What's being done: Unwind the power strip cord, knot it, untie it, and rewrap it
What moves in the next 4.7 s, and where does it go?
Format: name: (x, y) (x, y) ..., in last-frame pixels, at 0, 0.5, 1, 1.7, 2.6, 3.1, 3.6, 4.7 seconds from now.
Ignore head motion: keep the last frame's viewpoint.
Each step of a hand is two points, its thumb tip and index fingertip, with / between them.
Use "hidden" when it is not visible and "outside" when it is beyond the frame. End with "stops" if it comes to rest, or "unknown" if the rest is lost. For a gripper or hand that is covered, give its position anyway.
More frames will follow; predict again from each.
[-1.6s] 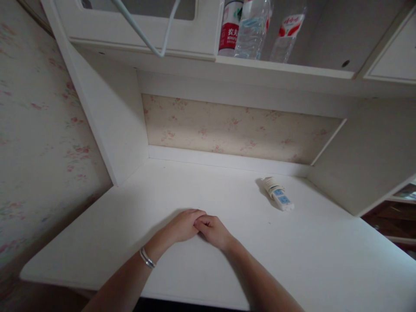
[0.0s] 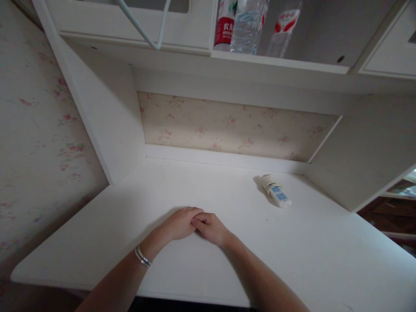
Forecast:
white power strip with blue sockets and cord: (276, 191) (276, 191) (276, 191) (276, 191) (276, 191) (276, 191) (275, 190) (226, 189)
left hand: (195, 223)/(205, 220) (196, 223)/(205, 221) (196, 222)/(205, 221) (196, 223)/(206, 219) (195, 223)/(206, 219) (202, 221)/(206, 213) (202, 222)/(206, 213) (207, 209)/(212, 212)
right hand: (193, 221)/(197, 232) (193, 221)/(197, 233) (193, 221)/(198, 232) (194, 221)/(198, 232) (193, 221)/(197, 232) (222, 197)/(218, 200) (272, 197)/(290, 194) (229, 198)/(237, 190)

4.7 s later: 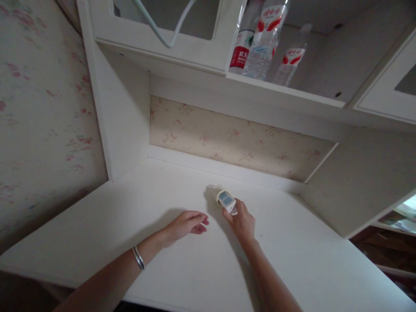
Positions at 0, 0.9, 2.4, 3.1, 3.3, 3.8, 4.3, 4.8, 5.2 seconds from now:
white power strip with blue sockets and cord: (224, 198) (195, 204) (201, 209) (202, 219) (199, 215) (196, 196) (195, 197) (199, 203) (200, 202)
left hand: (204, 216)/(208, 220) (197, 212)/(199, 208) (191, 210)/(195, 215) (190, 218)/(195, 222) (191, 213)/(194, 220) (185, 200)/(189, 202) (184, 200)/(189, 202) (186, 204)/(192, 208) (186, 205)/(192, 210)
right hand: (226, 208)/(234, 200) (209, 206)/(208, 199) (244, 203)/(243, 201) (227, 199)/(226, 198) (236, 200)/(235, 198) (217, 209)/(216, 204) (216, 209)/(206, 210) (240, 196)/(238, 192) (230, 196)/(223, 195)

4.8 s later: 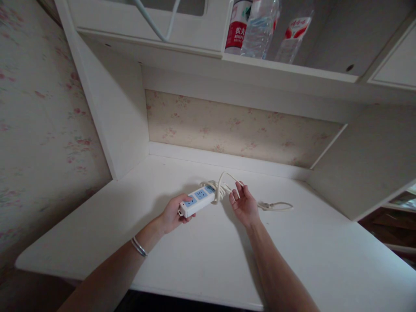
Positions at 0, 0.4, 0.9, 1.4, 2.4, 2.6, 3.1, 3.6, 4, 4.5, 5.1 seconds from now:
white power strip with blue sockets and cord: (203, 197) (204, 196) (209, 222) (207, 208) (204, 202) (197, 189) (205, 237) (201, 200) (204, 218) (194, 187) (198, 219)
left hand: (191, 198)/(197, 202) (191, 199)/(197, 204) (195, 218)/(200, 222) (194, 205)/(198, 210) (192, 202)/(197, 205) (186, 194)/(190, 195) (188, 224)/(198, 228) (186, 199)/(193, 199) (188, 210)/(195, 212) (181, 190)/(185, 191) (178, 209)/(187, 210)
right hand: (245, 187)/(243, 182) (234, 187)/(227, 187) (222, 194)/(217, 196) (240, 188)/(241, 194) (250, 185)/(246, 189) (240, 187)/(236, 188) (248, 187)/(246, 187) (229, 190)/(222, 197) (243, 185)/(233, 187) (238, 187)/(234, 188) (235, 188)/(234, 186)

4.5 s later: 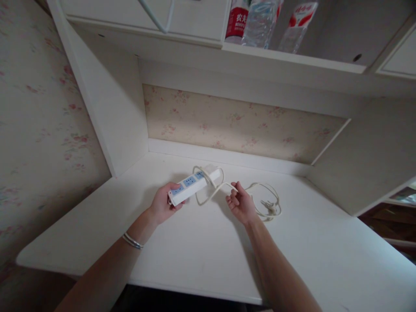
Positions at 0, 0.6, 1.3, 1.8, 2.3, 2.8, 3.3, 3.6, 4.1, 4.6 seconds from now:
white power strip with blue sockets and cord: (194, 184) (199, 215) (164, 168) (174, 195) (133, 166) (158, 172) (158, 169) (155, 170) (159, 169) (160, 168)
left hand: (180, 187)/(185, 187) (178, 206)/(187, 206) (157, 173)/(160, 174) (165, 190)/(162, 194) (135, 169)/(135, 172) (157, 175)/(155, 179) (153, 171)/(151, 173) (193, 179)/(197, 174) (247, 211)/(249, 207) (213, 172)/(213, 180)
right hand: (239, 183)/(234, 184) (235, 185)/(234, 182) (251, 183)/(251, 184) (249, 184)/(250, 181) (248, 185)/(248, 185) (271, 189)/(266, 191) (257, 193)/(254, 191) (255, 185)/(257, 186) (266, 145)/(263, 147) (283, 128)/(279, 122)

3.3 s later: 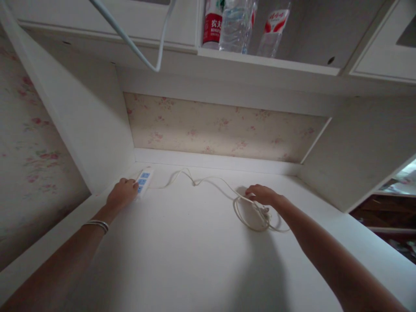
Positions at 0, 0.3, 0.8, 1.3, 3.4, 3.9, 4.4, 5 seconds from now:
left hand: (137, 184)/(137, 186) (181, 191)/(185, 184) (240, 220)/(241, 216) (201, 181)/(202, 189) unknown
right hand: (250, 198)/(247, 196) (247, 189)/(249, 191) (253, 149)/(250, 151) (268, 132)/(263, 126) (197, 159)/(191, 165) (212, 198)/(207, 204) (212, 210)/(211, 197) (216, 214)/(216, 206)

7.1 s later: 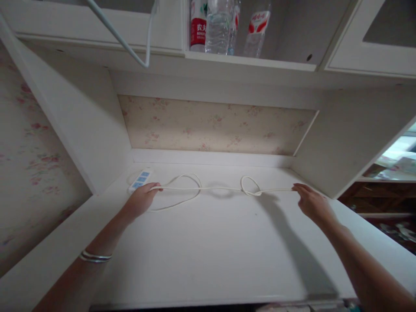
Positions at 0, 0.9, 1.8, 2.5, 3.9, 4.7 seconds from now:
left hand: (156, 188)/(159, 189) (170, 183)/(171, 182) unknown
right hand: (304, 198)/(290, 188) (254, 207)/(259, 216) (213, 185)/(209, 181) (206, 194)/(201, 189) (217, 195)/(214, 191) (330, 169)/(327, 173)

